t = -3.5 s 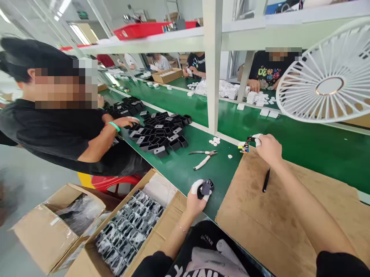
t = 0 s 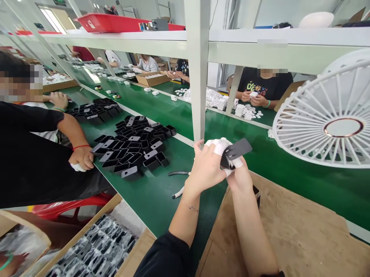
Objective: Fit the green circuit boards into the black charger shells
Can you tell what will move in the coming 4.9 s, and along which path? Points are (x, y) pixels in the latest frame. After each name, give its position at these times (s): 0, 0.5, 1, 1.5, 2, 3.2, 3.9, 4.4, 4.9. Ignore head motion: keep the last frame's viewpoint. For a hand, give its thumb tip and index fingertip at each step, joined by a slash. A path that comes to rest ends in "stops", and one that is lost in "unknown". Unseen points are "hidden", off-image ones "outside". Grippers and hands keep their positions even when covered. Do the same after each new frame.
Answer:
black charger shell: (227, 159) (224, 156) (225, 156) (224, 153) (224, 152) (232, 154) (211, 139) (210, 150) (211, 149)
green circuit board with black plug cover: (235, 160) (229, 159) (230, 159) (229, 156) (228, 153) (237, 154) (195, 134) (197, 139) (197, 138)
left hand: (224, 164)/(230, 145) (225, 160)/(227, 139) (225, 158)/(232, 141) (227, 159)/(228, 138) (231, 161)/(226, 136) (230, 164)/(234, 141) (210, 145)/(212, 127) (217, 147)/(215, 132) (202, 153)/(212, 132)
right hand: (227, 148)/(222, 137) (239, 168)/(235, 165) (241, 168)/(228, 165) (242, 165)/(236, 159) (246, 154)/(242, 143) (236, 145)/(226, 144) (231, 164)/(247, 132) (210, 175)/(236, 142) (213, 169)/(235, 141)

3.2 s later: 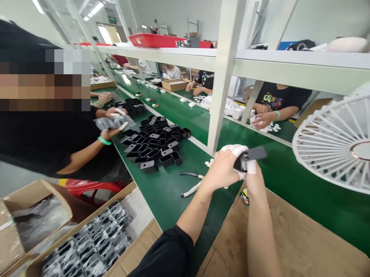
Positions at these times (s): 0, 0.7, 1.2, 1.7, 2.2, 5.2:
black charger shell: (244, 162) (225, 145) (223, 156) (225, 154) (236, 156) (296, 183)
green circuit board with black plug cover: (250, 164) (211, 138) (212, 143) (212, 142) (228, 155) (295, 182)
left hand: (242, 171)/(249, 149) (225, 150)/(228, 134) (232, 153)/(230, 138) (217, 157)/(227, 139) (231, 169)/(235, 144) (177, 165)/(177, 158)
right hand: (250, 154)/(240, 151) (245, 170)/(264, 142) (224, 177)/(253, 149) (226, 173)/(252, 148) (231, 170)/(241, 148) (269, 202)/(269, 197)

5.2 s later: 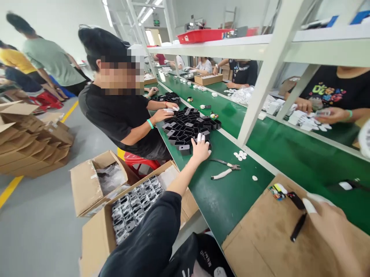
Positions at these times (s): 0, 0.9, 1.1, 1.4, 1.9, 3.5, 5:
green circuit board with black plug cover: (279, 192) (276, 191) (274, 190) (276, 190) (278, 189) (306, 193) (353, 203)
black charger shell: (202, 139) (263, 167) (260, 168) (258, 169) (255, 170) (273, 184) (276, 161)
green circuit board with black plug cover: (214, 116) (214, 116) (214, 116) (214, 116) (214, 116) (214, 116) (282, 169)
left hand: (209, 150)/(208, 144) (253, 158)/(266, 163) (252, 157)/(267, 160) (250, 156)/(267, 160) (253, 155)/(270, 169) (276, 170)/(273, 177) (273, 168)/(278, 162)
right hand: (304, 201)/(304, 196) (270, 190)/(288, 181) (271, 190)/(284, 182) (273, 192)/(285, 184) (275, 192)/(285, 185) (309, 193)/(307, 192) (356, 205)/(331, 195)

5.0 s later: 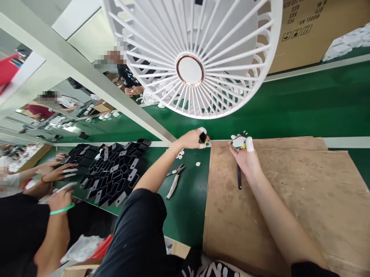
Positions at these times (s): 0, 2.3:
black charger shell: (202, 138) outside
green circuit board with black plug cover: (207, 142) (194, 232)
left hand: (204, 146)/(205, 137) (163, 255)/(190, 232)

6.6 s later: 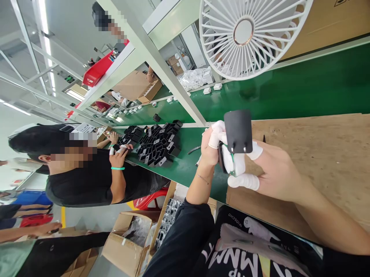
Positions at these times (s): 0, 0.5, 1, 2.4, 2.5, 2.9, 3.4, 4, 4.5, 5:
green circuit board with black plug cover: (232, 162) (228, 158) (208, 162) (217, 168) (216, 168) (217, 168) (217, 167) (219, 166) (208, 168) (210, 164)
black charger shell: hidden (223, 159) (209, 164) (217, 171) (217, 171) (218, 171) (218, 170) (220, 169) (208, 171) (209, 167)
right hand: (229, 174)/(233, 165) (221, 165)/(223, 148) (212, 175)/(206, 143) (216, 172)/(217, 163) (219, 171)/(219, 165) (220, 172)/(216, 161) (222, 170)/(217, 161) (223, 168)/(219, 163) (221, 159)/(221, 157) (227, 151)/(224, 146)

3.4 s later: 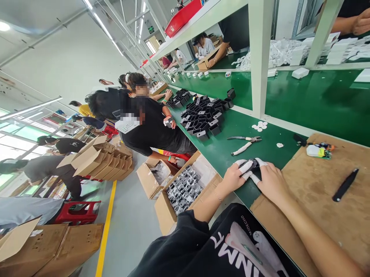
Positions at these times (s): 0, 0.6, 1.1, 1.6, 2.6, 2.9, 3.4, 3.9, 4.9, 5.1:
green circuit board with black plug cover: (255, 168) (257, 168) (247, 165) (251, 162) (246, 153) (249, 167) (249, 161) (240, 153) (248, 165) (255, 168)
black charger shell: (254, 172) (257, 171) (245, 167) (249, 164) (243, 156) (246, 170) (246, 164) (246, 161) (258, 170) (256, 173)
left hand: (251, 173)/(253, 163) (254, 174)/(255, 162) (244, 169)/(244, 158) (251, 166)/(252, 154) (245, 167)/(243, 156) (249, 173)/(247, 166) (247, 173)/(245, 165) (237, 156)/(245, 158) (261, 182)/(243, 157) (264, 202)/(261, 156)
right hand: (259, 174)/(258, 163) (261, 172)/(258, 165) (267, 163)/(265, 160) (282, 159)/(277, 151) (275, 162)/(269, 155) (277, 160)/(270, 154) (278, 160)/(270, 155) (272, 168)/(269, 152) (259, 178)/(266, 151) (259, 183)/(262, 158)

